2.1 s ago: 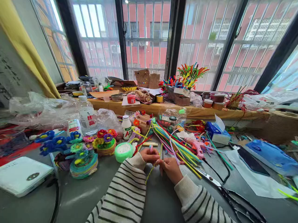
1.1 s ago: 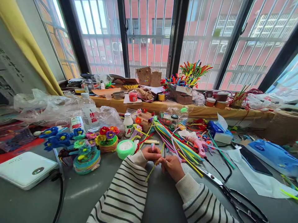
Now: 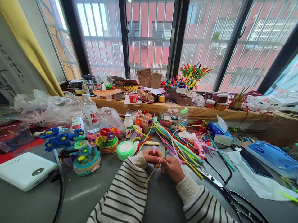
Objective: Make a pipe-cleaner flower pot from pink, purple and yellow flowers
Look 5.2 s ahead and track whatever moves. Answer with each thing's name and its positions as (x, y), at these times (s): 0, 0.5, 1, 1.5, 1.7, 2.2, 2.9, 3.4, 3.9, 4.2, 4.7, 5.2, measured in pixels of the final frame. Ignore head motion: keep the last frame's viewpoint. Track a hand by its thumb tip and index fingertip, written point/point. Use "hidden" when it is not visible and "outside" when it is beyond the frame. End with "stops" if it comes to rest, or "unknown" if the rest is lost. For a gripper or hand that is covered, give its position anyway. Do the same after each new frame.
left hand: (161, 160)/(159, 160) (162, 160)/(160, 162) (160, 154)/(159, 158) (161, 158)/(160, 158) (161, 158)/(158, 158) (162, 159)/(158, 159) (162, 159)/(158, 158) (163, 160)/(158, 159) (161, 158)/(158, 157) (162, 160)/(158, 160) stops
right hand: (161, 158)/(163, 175) (164, 156)/(165, 173) (163, 157)/(157, 171) (160, 159)/(158, 175) (161, 158)/(157, 173) (160, 161)/(156, 173) (160, 162)/(158, 180) (158, 162)/(161, 179) (160, 161)/(159, 178) (161, 159)/(156, 172) (160, 160)/(162, 177) (160, 160)/(162, 177)

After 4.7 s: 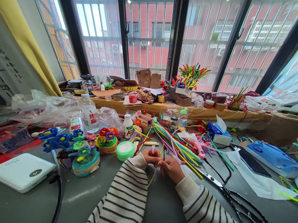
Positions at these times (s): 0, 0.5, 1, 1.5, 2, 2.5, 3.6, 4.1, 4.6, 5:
right hand: (160, 160)/(162, 178) (160, 160)/(162, 177) (161, 162)/(162, 178) (162, 161)/(163, 177) (164, 156)/(160, 172) (161, 159)/(160, 174) (162, 158)/(166, 175) (165, 156)/(159, 172) (162, 158)/(161, 172) (164, 156)/(162, 173)

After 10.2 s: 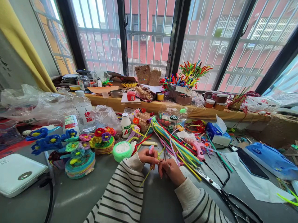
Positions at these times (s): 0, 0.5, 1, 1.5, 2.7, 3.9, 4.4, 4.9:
yellow pipe cleaner: (153, 166) (153, 165) (153, 165) (155, 155) (158, 161) (158, 162) (158, 160) (158, 159)
small pink and purple pipe-cleaner flower piece: (151, 149) (150, 149) (151, 149) (148, 144) (150, 149) stops
left hand: (159, 162)/(154, 161) (158, 162)/(154, 161) (158, 161)/(154, 160) (158, 151)/(155, 152) (160, 158)/(159, 161) (159, 163)/(158, 166) (159, 160)/(158, 163) (159, 162)/(155, 162)
right hand: (163, 160)/(162, 179) (160, 160)/(165, 178) (164, 159)/(159, 177) (162, 157)/(162, 175) (160, 164)/(152, 174) (161, 167)/(159, 181) (162, 164)/(161, 182) (162, 163)/(155, 177)

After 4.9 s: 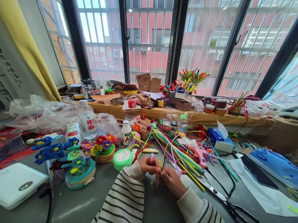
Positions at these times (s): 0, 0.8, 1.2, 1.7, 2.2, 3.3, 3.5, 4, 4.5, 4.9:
right hand: (162, 172)/(156, 188) (158, 176)/(158, 192) (162, 176)/(155, 190) (158, 175)/(161, 192) (158, 176)/(162, 194) (159, 175)/(161, 193) (160, 174)/(159, 194) (161, 170)/(162, 192) (163, 174)/(156, 184) (162, 171)/(164, 190)

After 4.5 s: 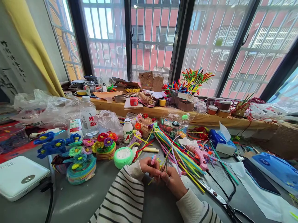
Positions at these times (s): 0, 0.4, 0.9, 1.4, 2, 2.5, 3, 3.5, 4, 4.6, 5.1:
yellow pipe cleaner: (160, 170) (160, 170) (160, 171) (159, 173) (159, 176) (160, 176) (161, 176) (159, 179) (159, 179) (161, 176) (160, 172)
left hand: (161, 175)/(156, 175) (161, 173)/(156, 174) (162, 165)/(158, 167) (162, 166)/(158, 168) (163, 170)/(159, 169) (163, 170)/(159, 170) (164, 171)/(160, 171) (164, 173)/(160, 173) (164, 174)/(160, 173) (164, 171)/(161, 172) (164, 167)/(159, 166)
right hand: (163, 173)/(156, 183) (163, 171)/(164, 189) (158, 171)/(164, 190) (158, 173)/(163, 192) (159, 173)/(163, 193) (158, 172)/(165, 191) (161, 173)/(163, 191) (161, 173)/(164, 190) (161, 171)/(164, 190) (164, 168)/(162, 187) (162, 171)/(158, 183)

